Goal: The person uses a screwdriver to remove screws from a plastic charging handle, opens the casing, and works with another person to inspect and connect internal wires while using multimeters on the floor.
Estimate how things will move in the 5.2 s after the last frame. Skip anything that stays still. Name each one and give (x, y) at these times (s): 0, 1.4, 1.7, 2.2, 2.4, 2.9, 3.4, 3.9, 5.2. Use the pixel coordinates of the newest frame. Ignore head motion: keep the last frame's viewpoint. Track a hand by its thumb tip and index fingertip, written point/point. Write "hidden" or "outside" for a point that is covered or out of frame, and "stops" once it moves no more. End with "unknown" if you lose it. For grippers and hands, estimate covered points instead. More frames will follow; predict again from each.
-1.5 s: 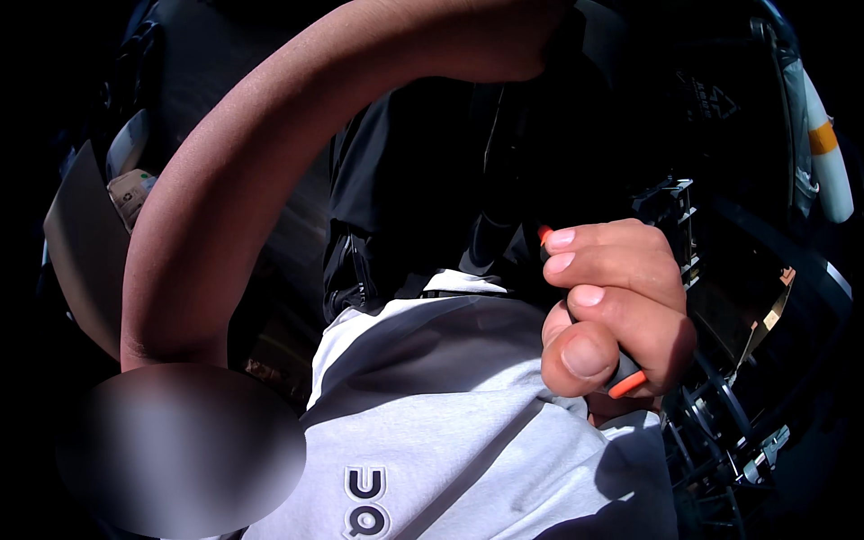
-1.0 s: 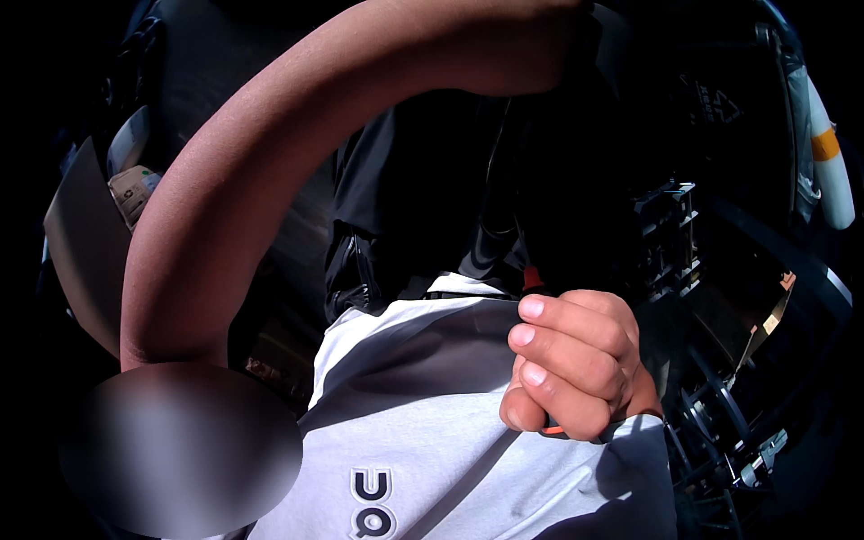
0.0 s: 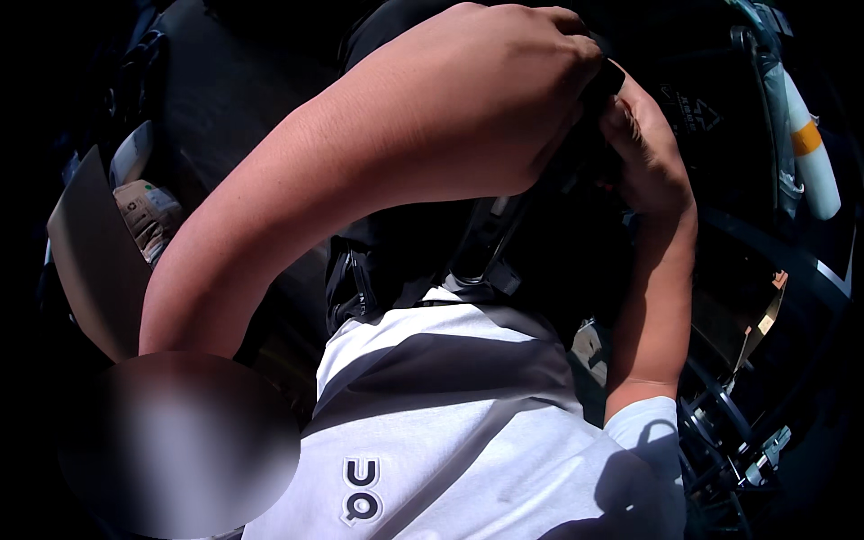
orange and black screwdriver: hidden (610, 107) (624, 119) (620, 119) (621, 123) (671, 169) (715, 220) (748, 272) (674, 130)
black plastic charging handle: (533, 196) (517, 165) (532, 178) (525, 187) (526, 190) (559, 169) (595, 178) (598, 193) (558, 146)
left hand: (561, 106)/(560, 81) (536, 86)/(544, 77) (548, 98)/(550, 85) (545, 111)/(521, 117) (548, 116)/(527, 118) (554, 99)/(548, 15) (510, 270)/(529, 153) (493, 242)/(538, 153) (489, 241)/(488, 162)
right hand: (613, 114)/(570, 58) (558, 94)/(569, 80) (580, 106)/(584, 84) (576, 112)/(582, 86) (580, 115)/(582, 85) (630, 128)/(616, 99) (692, 183)/(675, 174) (733, 212)/(744, 200) (774, 38)/(727, 31)

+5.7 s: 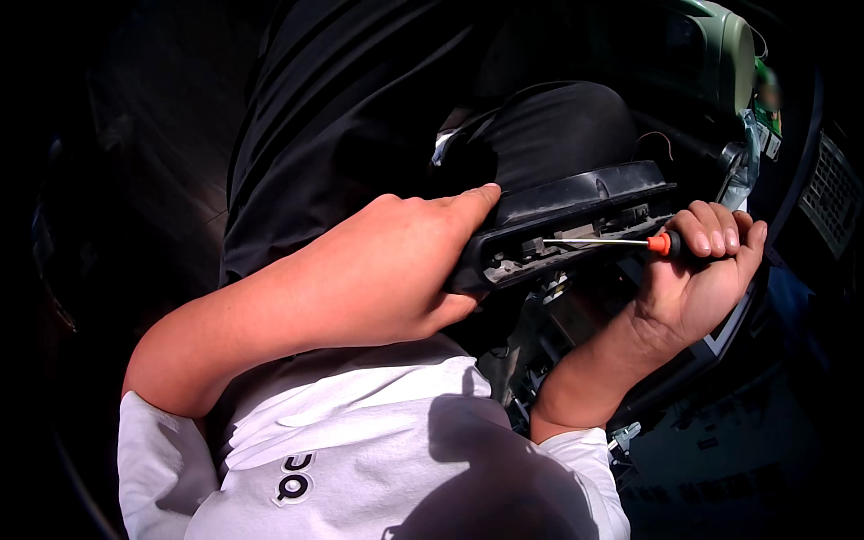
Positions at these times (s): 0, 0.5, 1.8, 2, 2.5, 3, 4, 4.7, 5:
orange and black screwdriver: (664, 244) (662, 243) (680, 316) (682, 310) (738, 339) (667, 291) (664, 284) (651, 298) (655, 309)
black plastic charging handle: (570, 225) (575, 232) (583, 233) (586, 230) (578, 237) (585, 236) (579, 238) (576, 245) (578, 247)
left hand: (452, 291)/(495, 187) (460, 291)/(497, 189) (464, 272)/(536, 174) (465, 269)/(538, 172) (457, 278)/(532, 183) (456, 280)/(523, 182) (442, 283)/(513, 176) (437, 283)/(512, 176) (438, 285)/(519, 173)
right hand: (768, 230)/(748, 230) (758, 220)/(738, 222) (796, 370)/(775, 338) (790, 359)/(773, 329) (804, 366)/(793, 340) (642, 251)/(661, 234) (623, 238)/(653, 243) (626, 256)/(651, 250) (628, 258)/(652, 257)

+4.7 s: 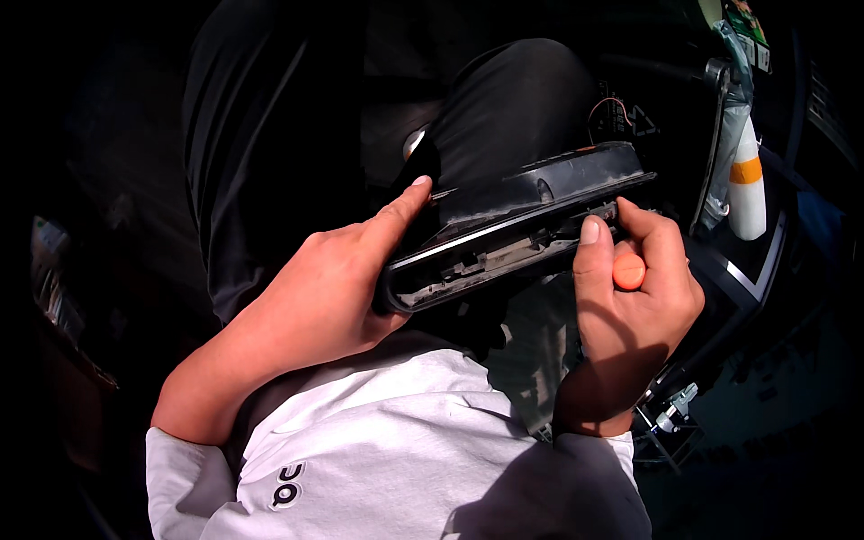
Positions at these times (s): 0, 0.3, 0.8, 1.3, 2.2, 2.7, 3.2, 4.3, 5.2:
orange and black screwdriver: (628, 271) (635, 284) (642, 272) (651, 273) (659, 250) (678, 253) (684, 286) hidden hidden
black plastic charging handle: (517, 229) (519, 232) (520, 234) (519, 237) (521, 237) (518, 221) (444, 3) hidden hidden
left hand: (390, 301)/(427, 177) (392, 302)/(431, 172) (391, 305)/(431, 174) (406, 302)/(429, 174) (408, 301)/(437, 173) (403, 311)/(428, 199) (304, 69)/(449, 100) unknown
right hand: (584, 227)/(617, 211) (586, 229)/(619, 219) (586, 224)/(619, 215) (594, 221)/(622, 219) (604, 216)/(624, 215) (636, 207)/(647, 201) (662, 237)/(660, 222) (579, 72)/(590, 79) unknown

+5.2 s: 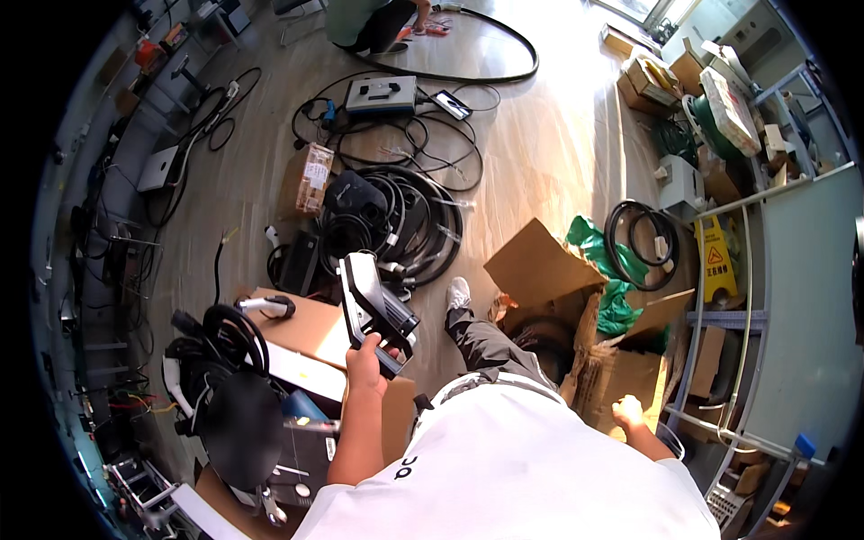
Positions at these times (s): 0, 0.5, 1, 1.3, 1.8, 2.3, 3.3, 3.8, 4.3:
black plastic charging handle: (374, 308) (389, 123) (458, 13) (487, 4) outside outside (446, 12) stops
left hand: (377, 336)/(379, 336) (384, 140)/(389, 145) (456, 18)/(457, 23) (487, 7)/(489, 11) outside outside (453, 11)/(453, 14) stops
right hand: (617, 409)/(620, 406) (609, 167)/(610, 171) (636, 250)/(642, 260) (636, 107)/(639, 112) (592, 13)/(595, 15) outside outside stops

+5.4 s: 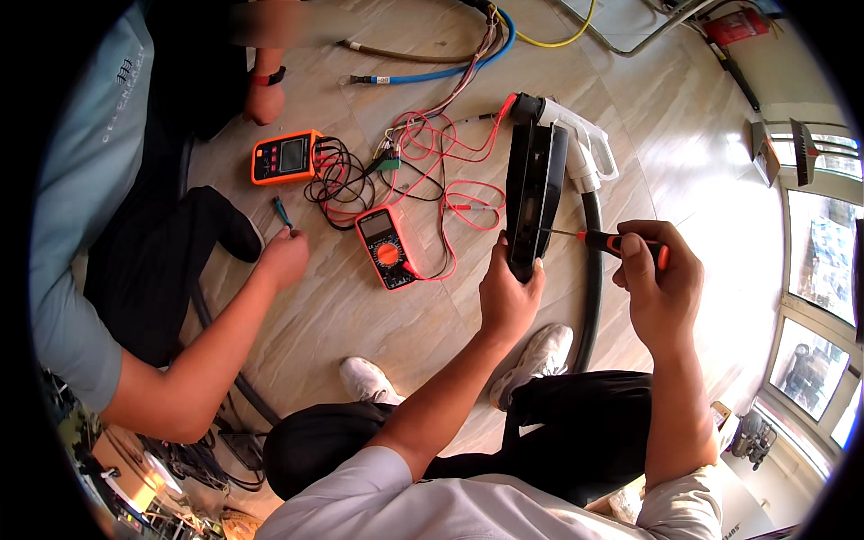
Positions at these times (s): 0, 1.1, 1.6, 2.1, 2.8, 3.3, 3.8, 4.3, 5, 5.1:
orange and black screwdriver: (599, 240) (562, 269) (612, 263) (671, 244) (641, 207) (634, 201) (642, 191) (643, 207) (676, 266) (676, 267)
black plastic charging handle: (535, 192) (524, 179) (522, 215) (452, 121) (399, 91) (405, 110) (391, 120) (408, 139) (410, 150) (410, 150)
left hand: (537, 263)/(510, 241) (533, 258)/(501, 231) (530, 251)/(518, 250) (497, 213)/(478, 194) (436, 136)/(435, 116) (409, 161)/(413, 153) (410, 172)/(409, 159) (413, 188)/(409, 171) (426, 205)/(418, 180) (427, 206)/(418, 181)
right hand: (621, 233)/(622, 230) (559, 293)/(576, 261) (640, 282)/(645, 262) (714, 271)/(704, 249) (673, 231)/(665, 213) (663, 224)/(657, 207) (664, 220)/(662, 200) (700, 222)/(677, 207) (657, 244)/(645, 224) (656, 245)/(645, 225)

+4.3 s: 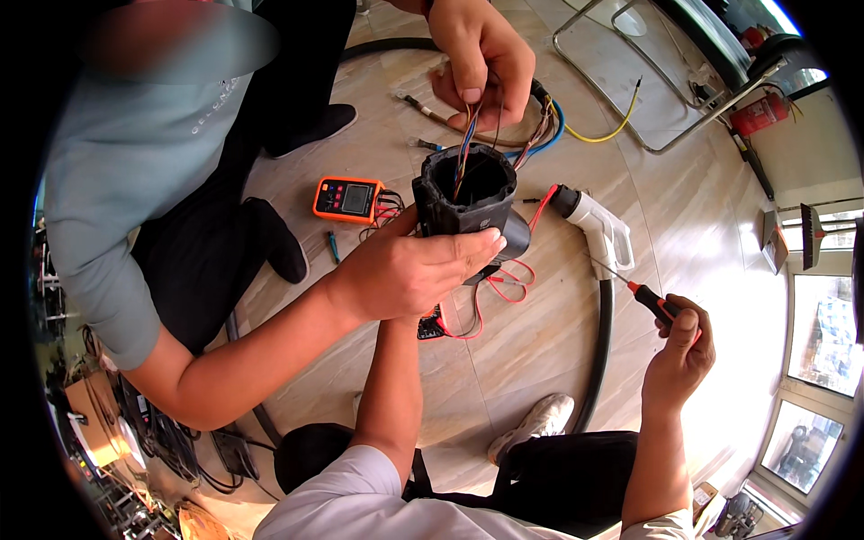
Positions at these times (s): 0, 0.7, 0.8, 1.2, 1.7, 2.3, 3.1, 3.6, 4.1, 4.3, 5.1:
orange and black screwdriver: (645, 296) (665, 342) (665, 342) (654, 342) (641, 343) (641, 345) (584, 342) (575, 343) stops
black plastic charging handle: (473, 216) (472, 225) (472, 225) (474, 227) (468, 231) (472, 230) (505, 244) (510, 248) (520, 251) (522, 251) (530, 254)
left hand: (471, 257)/(468, 242) (478, 273)/(473, 251) (479, 274)/(472, 251) (478, 273)/(471, 247) (471, 272)/(461, 245) (488, 262)/(477, 250) (527, 280)/(515, 269) (536, 288)/(520, 268) (543, 294)/(522, 268) (545, 295)/(521, 269) (550, 300)/(525, 271)
right hand: (685, 308)/(672, 297) (652, 325)/(645, 309) (652, 325)/(645, 310) (638, 321)/(630, 311) (623, 324)/(616, 316) (621, 327)/(613, 322) (564, 339)/(566, 317) (551, 344)/(556, 316) stops

